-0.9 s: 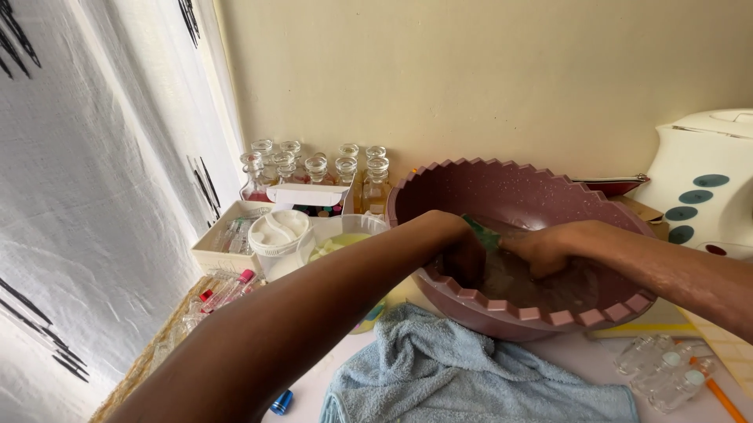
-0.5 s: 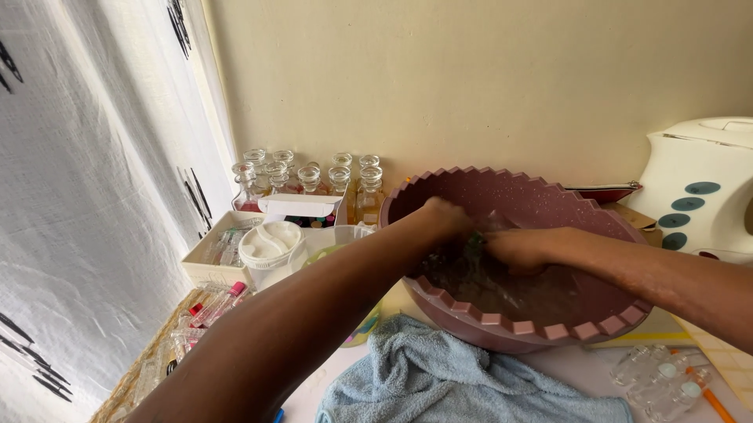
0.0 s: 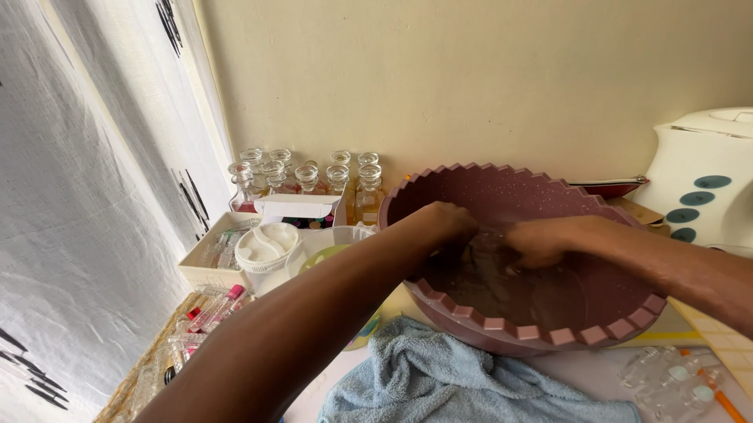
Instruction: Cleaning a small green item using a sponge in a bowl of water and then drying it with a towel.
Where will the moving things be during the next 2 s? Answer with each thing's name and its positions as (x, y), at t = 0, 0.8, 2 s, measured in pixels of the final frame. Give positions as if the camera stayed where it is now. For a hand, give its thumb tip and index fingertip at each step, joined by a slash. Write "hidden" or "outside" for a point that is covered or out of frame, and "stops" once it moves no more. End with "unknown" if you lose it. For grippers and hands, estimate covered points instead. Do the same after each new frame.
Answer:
green and yellow sponge: (473, 224) (467, 194) (465, 201)
left hand: (464, 254)/(465, 241) (465, 172)/(472, 166) (463, 177)/(460, 177)
right hand: (511, 275)/(514, 260) (477, 308)/(441, 285) (481, 258)/(466, 264)

